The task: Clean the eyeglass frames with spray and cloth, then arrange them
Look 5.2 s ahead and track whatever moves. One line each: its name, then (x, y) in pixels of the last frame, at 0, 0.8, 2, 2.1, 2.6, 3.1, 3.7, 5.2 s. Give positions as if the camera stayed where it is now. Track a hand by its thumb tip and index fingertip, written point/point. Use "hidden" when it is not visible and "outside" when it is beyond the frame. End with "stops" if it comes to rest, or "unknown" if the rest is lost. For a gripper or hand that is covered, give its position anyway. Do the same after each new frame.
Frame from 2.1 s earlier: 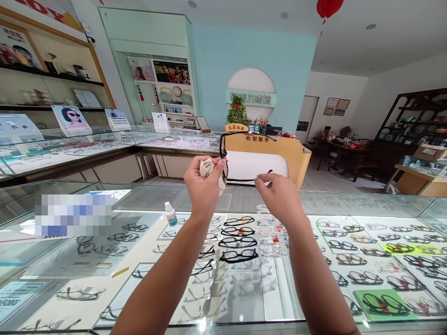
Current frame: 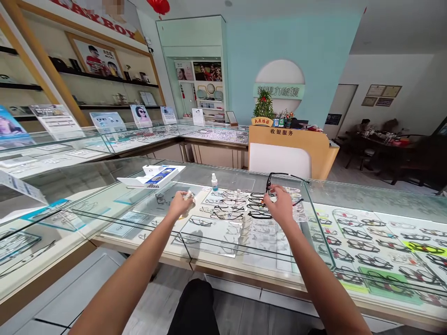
black-framed eyeglasses: (270, 189) (276, 180) (263, 184) (263, 183) (275, 179) stops
beige cleaning cloth: (187, 199) (185, 203) (185, 203) (185, 203) (185, 203) (185, 203) (185, 203) (196, 192)
small spray bottle: (214, 183) (221, 175) (256, 183) (256, 182) (259, 185) (222, 169) (207, 181) (208, 181)
left hand: (193, 199)/(189, 196) (226, 177)/(222, 175) (259, 176)/(258, 187) (259, 176)/(258, 187) (265, 183)/(260, 193) (226, 176)/(225, 169) (212, 186)/(208, 182) (194, 180)/(195, 183)
right hand: (267, 194)/(267, 191) (272, 182)/(272, 183) (263, 186)/(259, 190) (264, 185)/(259, 189) (274, 180)/(269, 182) (275, 180)/(270, 183) (274, 182)/(271, 186) (274, 183)/(271, 186)

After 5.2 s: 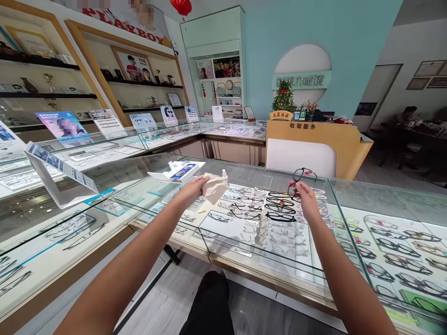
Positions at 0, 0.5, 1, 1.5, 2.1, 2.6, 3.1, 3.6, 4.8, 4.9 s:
black-framed eyeglasses: (297, 181) (297, 180) (302, 177) (291, 181) (295, 180) (303, 177) (296, 180) (305, 177) (311, 131) (309, 133)
beige cleaning cloth: (214, 188) (267, 177) (279, 181) (278, 181) (277, 188) (277, 189) (278, 180) (279, 183) (287, 170) (290, 169)
left hand: (212, 177)/(213, 179) (266, 177)/(264, 170) (281, 170)/(279, 171) (277, 173)/(275, 178) (276, 173)/(269, 179) (275, 180)/(272, 181) (279, 180)/(278, 176) (276, 175)/(274, 171) (286, 183)/(282, 177) (289, 188)/(284, 173)
right hand: (296, 183)/(292, 186) (296, 182)/(293, 187) (302, 178)/(297, 182) (292, 183)/(285, 185) (297, 181)/(290, 185) (304, 178)/(297, 182) (299, 181)/(291, 183) (308, 178)/(300, 180) (315, 130)/(303, 135) (313, 131)/(301, 137)

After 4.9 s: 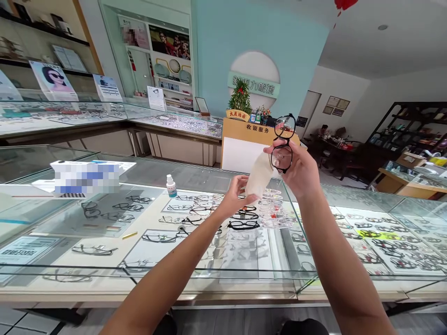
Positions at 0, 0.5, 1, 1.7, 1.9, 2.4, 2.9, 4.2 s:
black-framed eyeglasses: (284, 141) (294, 161) (271, 189) (257, 182) (258, 183) (252, 183) (249, 186) (246, 188)
beige cleaning cloth: (259, 177) (254, 177) (238, 189) (244, 194) (241, 194) (245, 184) (241, 184) (250, 191)
left hand: (256, 197)/(249, 180) (246, 182)/(245, 179) (243, 181)/(246, 180) (244, 177)/(249, 182) (245, 180)/(243, 180) (244, 182)/(245, 185) (244, 182)/(233, 184) (247, 182)/(248, 185)
right hand: (289, 140)/(275, 145) (298, 160)/(285, 167) (272, 190)/(266, 196) (259, 183)/(251, 186) (260, 184)/(253, 187) (253, 190)/(248, 197) (251, 193)/(248, 202) (245, 198)/(241, 202)

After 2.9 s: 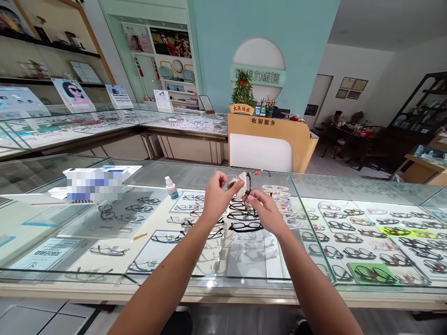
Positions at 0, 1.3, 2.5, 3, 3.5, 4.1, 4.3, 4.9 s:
black-framed eyeglasses: (248, 186) (244, 189) (246, 188) (244, 189) (246, 187) (260, 182) stops
beige cleaning cloth: (240, 184) (248, 192) (250, 191) (249, 192) (250, 191) (247, 194) (250, 196) (251, 196)
left hand: (243, 182)/(230, 184) (243, 182)/(247, 185) (248, 188)/(249, 181) (242, 179)/(241, 190) (241, 177)/(244, 186) (250, 189)/(249, 196) (250, 188)/(251, 196) (260, 200)/(256, 193)
right hand: (248, 195)/(246, 205) (243, 201)/(239, 205) (246, 198)/(246, 200) (243, 199)/(247, 208) (244, 198)/(246, 208) (264, 185)/(255, 186) (258, 188)/(250, 189) (257, 188)/(250, 189)

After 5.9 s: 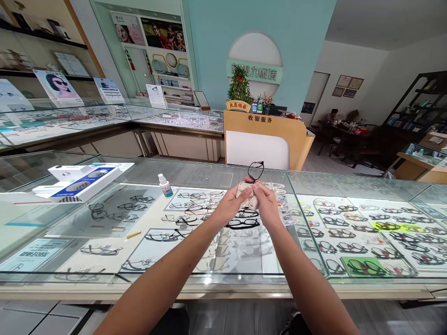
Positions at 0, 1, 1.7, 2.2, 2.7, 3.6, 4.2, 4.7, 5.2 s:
black-framed eyeglasses: (254, 180) (254, 180) (254, 179) (259, 178) (270, 174) (243, 186) (248, 172) (258, 127) (257, 131)
beige cleaning cloth: (247, 195) (248, 195) (247, 195) (244, 191) (231, 195) (229, 185) (223, 179) (216, 137) (223, 141)
left hand: (252, 188)/(253, 191) (247, 186)/(252, 184) (250, 192)/(252, 185) (242, 181)/(244, 184) (236, 177)/(234, 192) (249, 194)/(244, 178) (242, 177)/(231, 164) (250, 136)/(229, 115) (249, 139)/(233, 127)
right hand: (252, 185)/(244, 187) (256, 182)/(246, 184) (253, 184)/(246, 187) (261, 181)/(254, 183) (273, 177)/(263, 180) (260, 190)/(259, 191) (256, 179)/(265, 166) (270, 141)/(287, 117) (267, 142)/(280, 122)

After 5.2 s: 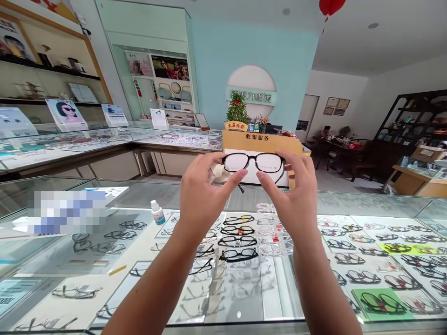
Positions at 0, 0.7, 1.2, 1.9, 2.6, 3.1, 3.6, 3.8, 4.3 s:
left hand: (244, 170)/(229, 158) (242, 168)/(226, 153) (246, 171)/(224, 153) (247, 170)/(228, 154) (246, 168)/(228, 151) (246, 175)/(224, 156) (247, 175)/(228, 156) (248, 171)/(227, 153) (245, 168)/(224, 149)
right hand: (262, 173)/(274, 153) (262, 173)/(271, 153) (264, 175)/(274, 153) (267, 174)/(277, 153) (273, 172)/(280, 153) (289, 160)/(277, 154) (285, 158)/(278, 158) (284, 159)/(280, 158) (281, 160)/(280, 158)

